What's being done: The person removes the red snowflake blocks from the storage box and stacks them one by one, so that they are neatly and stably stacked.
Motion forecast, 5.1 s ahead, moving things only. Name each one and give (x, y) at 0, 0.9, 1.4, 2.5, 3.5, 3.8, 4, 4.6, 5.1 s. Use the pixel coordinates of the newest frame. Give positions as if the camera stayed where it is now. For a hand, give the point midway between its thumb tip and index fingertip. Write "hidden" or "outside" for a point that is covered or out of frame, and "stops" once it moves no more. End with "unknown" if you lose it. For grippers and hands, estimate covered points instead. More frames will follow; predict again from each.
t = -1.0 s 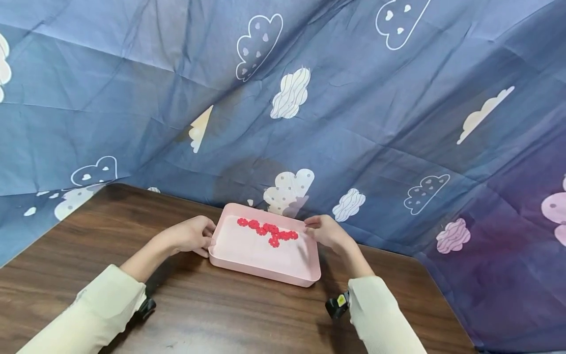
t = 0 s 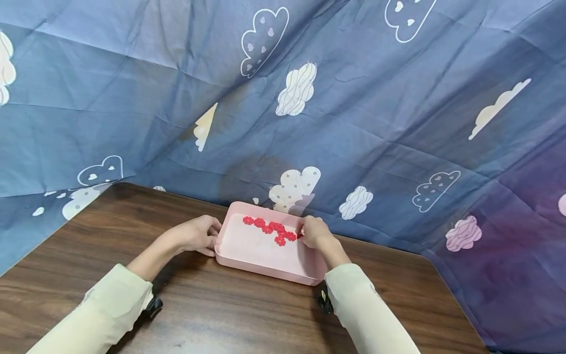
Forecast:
red snowflake block: (300, 235) (300, 238) (316, 232) (343, 260) stops
right hand: (309, 237) (312, 235) (327, 232) (357, 260) (309, 231) (300, 235) (297, 238) (299, 237) (308, 235)

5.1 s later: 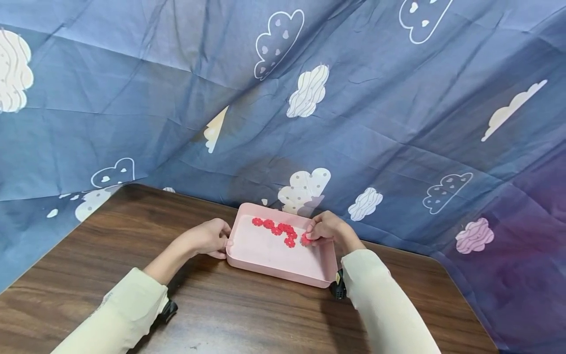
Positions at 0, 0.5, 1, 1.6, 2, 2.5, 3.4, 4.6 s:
red snowflake block: (306, 239) (327, 239) (354, 255) (353, 262) stops
red snowflake block: (290, 242) (290, 242) (290, 242) (290, 242) (290, 242) (290, 242) (289, 243) (307, 236)
right hand: (317, 237) (338, 238) (366, 253) (365, 261) (365, 259) (347, 238) (296, 240) (315, 235)

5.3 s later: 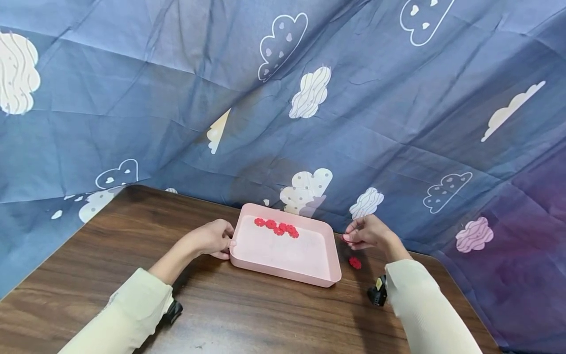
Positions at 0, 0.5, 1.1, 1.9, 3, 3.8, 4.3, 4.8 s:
red snowflake block: (348, 239) (358, 256) (355, 262) stops
right hand: (354, 237) (369, 253) (364, 259) (362, 260) (329, 230) (301, 235) (304, 238) (311, 238)

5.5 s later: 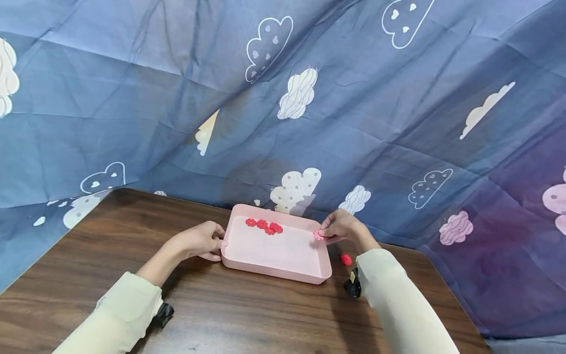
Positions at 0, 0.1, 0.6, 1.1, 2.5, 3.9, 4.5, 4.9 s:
red snowflake block: (318, 234) (325, 235) (347, 252) (347, 257) stops
right hand: (329, 235) (335, 235) (359, 250) (361, 256) (330, 236) (292, 234) (287, 233) (291, 236)

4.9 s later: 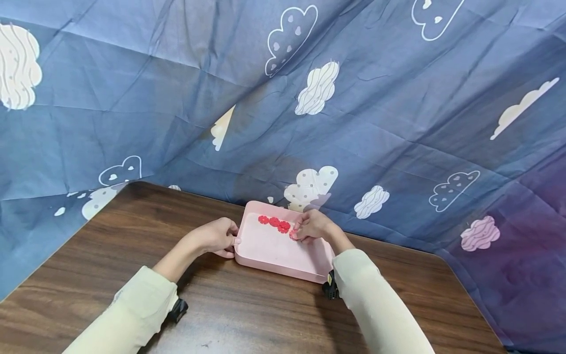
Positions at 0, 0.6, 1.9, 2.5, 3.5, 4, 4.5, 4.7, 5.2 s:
red snowflake block: (294, 232) (298, 236) (354, 239) (362, 256) (360, 259) (360, 260) (360, 260) (360, 260) hidden
right hand: (305, 236) (308, 236) (365, 239) (375, 255) (373, 254) (361, 239) (342, 225) (333, 223) (314, 219)

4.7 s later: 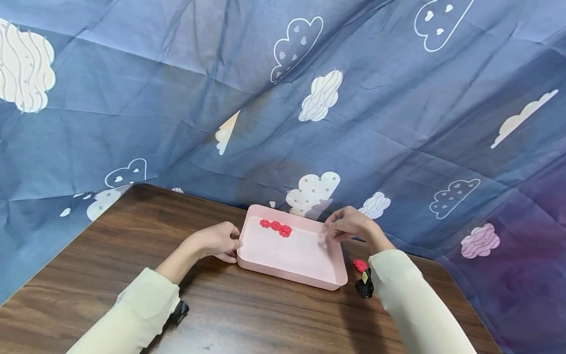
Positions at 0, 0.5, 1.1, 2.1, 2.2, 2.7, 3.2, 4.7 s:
red snowflake block: (287, 229) (287, 229) (285, 227) (286, 234) (286, 234) (289, 233) (298, 236) (355, 252)
right hand: (335, 228) (316, 224) (294, 228) (296, 235) (296, 235) (300, 234) (308, 235) (367, 252)

